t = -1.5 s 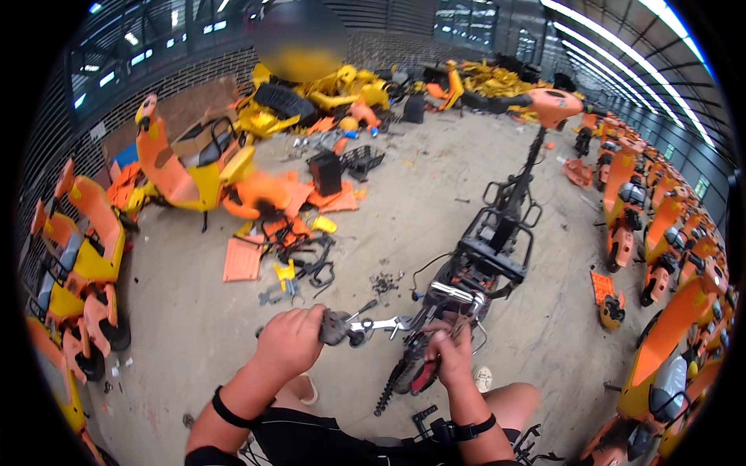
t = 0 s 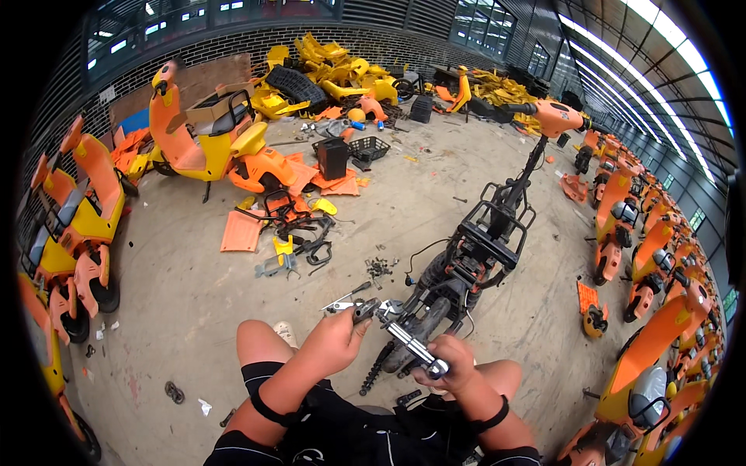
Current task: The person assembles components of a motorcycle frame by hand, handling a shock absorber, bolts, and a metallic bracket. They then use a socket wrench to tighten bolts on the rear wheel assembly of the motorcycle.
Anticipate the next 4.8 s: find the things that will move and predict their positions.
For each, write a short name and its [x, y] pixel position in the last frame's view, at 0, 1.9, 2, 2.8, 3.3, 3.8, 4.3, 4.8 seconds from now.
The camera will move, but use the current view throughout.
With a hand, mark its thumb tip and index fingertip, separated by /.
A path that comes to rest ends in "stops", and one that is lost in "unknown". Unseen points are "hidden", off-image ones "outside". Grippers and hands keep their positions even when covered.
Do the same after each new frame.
chrome socket wrench with red handle: [417, 348] [393, 343] [396, 342] [415, 336] [401, 343] [399, 335] [406, 335] [408, 336]
right hand: [412, 370]/[429, 348] [412, 365]/[405, 333] [407, 371]/[407, 334] [408, 347]/[425, 329] [400, 353]/[411, 337] [395, 344]/[409, 331] [396, 345]/[412, 337] [409, 339]/[411, 338]

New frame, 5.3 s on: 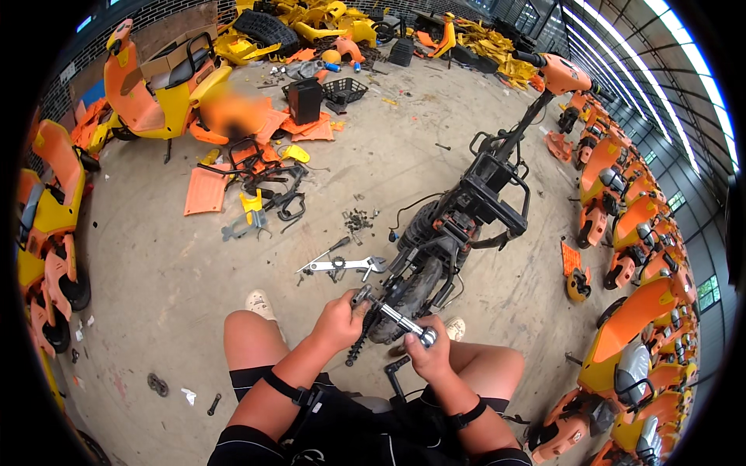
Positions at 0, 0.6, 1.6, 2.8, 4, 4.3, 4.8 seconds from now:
chrome socket wrench with red handle: [409, 325] [406, 324] [399, 327] [401, 330] [413, 348] [423, 348] [427, 350]
left hand: [366, 303]/[362, 294] [366, 299]/[362, 293] [370, 299]/[366, 296] [371, 301]/[369, 292] [371, 302]/[371, 288] [370, 307]/[369, 293] [378, 306]/[376, 298]
right hand: [407, 335]/[416, 326] [407, 331]/[410, 329] [396, 337]/[412, 328] [397, 341]/[412, 331] [406, 364]/[422, 348] [408, 370]/[426, 352] [424, 370]/[426, 355]

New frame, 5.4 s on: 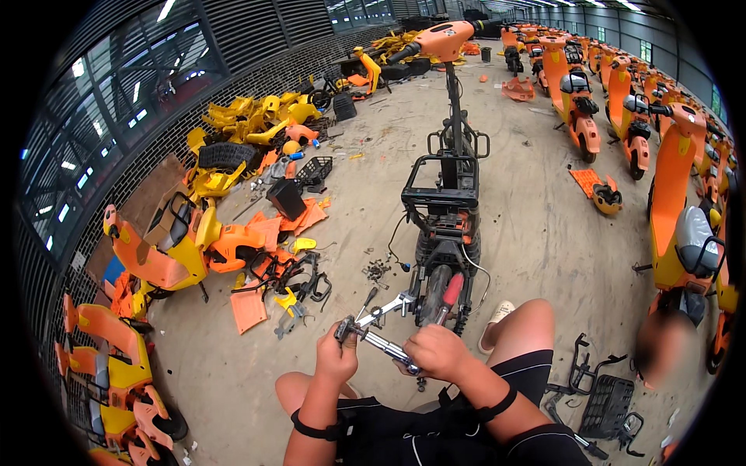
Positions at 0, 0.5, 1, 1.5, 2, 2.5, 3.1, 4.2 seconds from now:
chrome socket wrench with red handle: [395, 352] [395, 348] [395, 337] [391, 349] [389, 354] [397, 341] [397, 341] [399, 349]
dark metal bracket with bolt: [345, 330] [344, 325] [340, 324] [337, 331] [340, 333] [342, 328] [348, 325] [367, 336]
left hand: [354, 329]/[355, 328] [354, 328]/[352, 325] [351, 326]/[348, 322] [348, 332]/[347, 322] [349, 336]/[347, 326] [351, 327]/[347, 322] [358, 328]/[353, 324] [372, 339]/[371, 332]
right hand: [399, 362]/[404, 349] [396, 358]/[404, 346] [391, 352]/[401, 342] [390, 363]/[396, 355] [391, 364]/[399, 350] [405, 345]/[399, 345] [396, 350]/[402, 342] [400, 362]/[406, 350]

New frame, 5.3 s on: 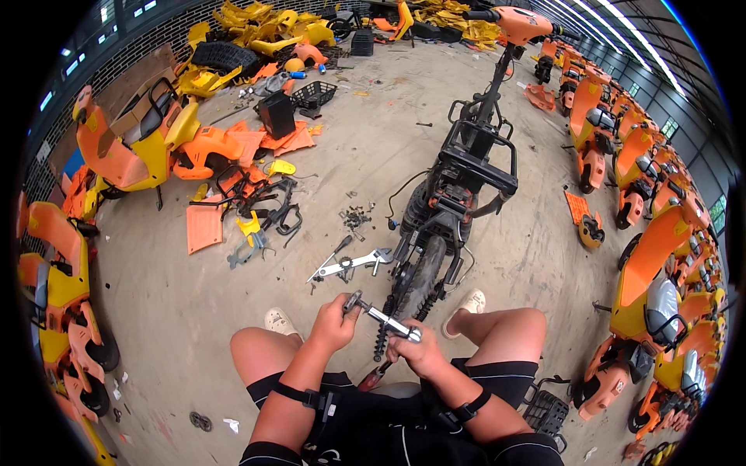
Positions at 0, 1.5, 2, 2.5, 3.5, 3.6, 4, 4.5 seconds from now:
right hand: [391, 341]/[394, 337] [389, 345]/[388, 336] [391, 350]/[390, 340] [392, 351]/[393, 334] [403, 342]/[401, 327] [403, 345]/[403, 330] [398, 347]/[395, 336] [404, 354]/[406, 341]

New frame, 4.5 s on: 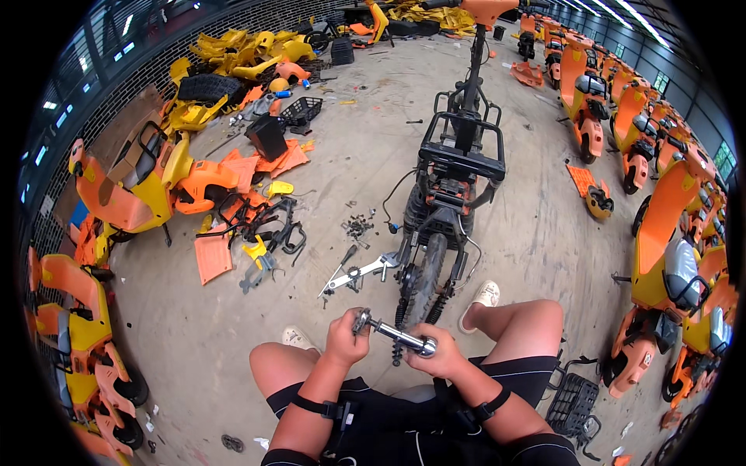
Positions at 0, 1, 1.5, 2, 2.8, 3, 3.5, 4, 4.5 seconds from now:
chrome socket wrench with red handle: [408, 339] [404, 336] [406, 327] [407, 324] [409, 320] [404, 320] [399, 318] stops
left hand: [369, 322]/[367, 314] [366, 322]/[361, 311] [375, 314]/[373, 310] [373, 316]/[373, 312] [370, 311]/[367, 304] [365, 310]/[363, 304] [361, 312]/[356, 306] [356, 312]/[354, 307] [355, 314]/[353, 307]
right hand: [409, 359]/[409, 347] [407, 358]/[403, 346] [418, 338]/[415, 326] [420, 333]/[416, 323] [415, 335]/[412, 327] [408, 339]/[405, 331] [399, 339]/[398, 330] stops

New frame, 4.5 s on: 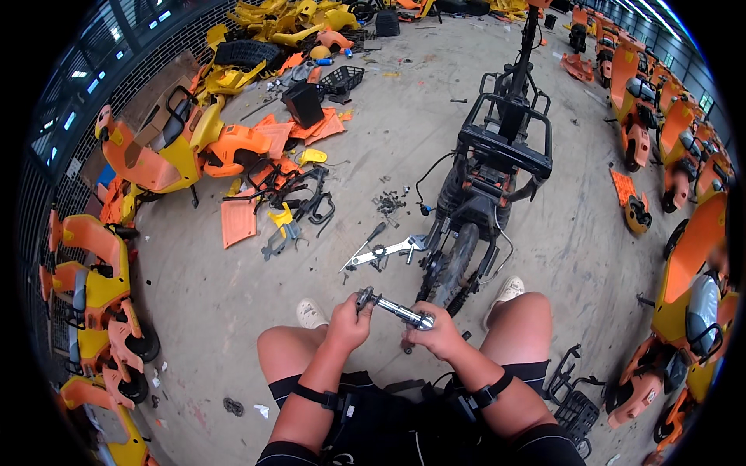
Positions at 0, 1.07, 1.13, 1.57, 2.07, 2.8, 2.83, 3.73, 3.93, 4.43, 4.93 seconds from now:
chrome socket wrench with red handle: [407, 315] [409, 315] [405, 314] [402, 320] [404, 321] [394, 323] [393, 322] [409, 307] [404, 307] [399, 301] [408, 313]
right hand: [407, 333]/[407, 323] [410, 332]/[410, 326] [405, 334]/[405, 327] [402, 335]/[402, 328] [403, 336]/[403, 331] [401, 329]/[403, 322] [403, 328]/[403, 321] [405, 325]/[410, 313] [407, 324]/[410, 308] [399, 323]/[401, 311] [404, 331]/[409, 317]

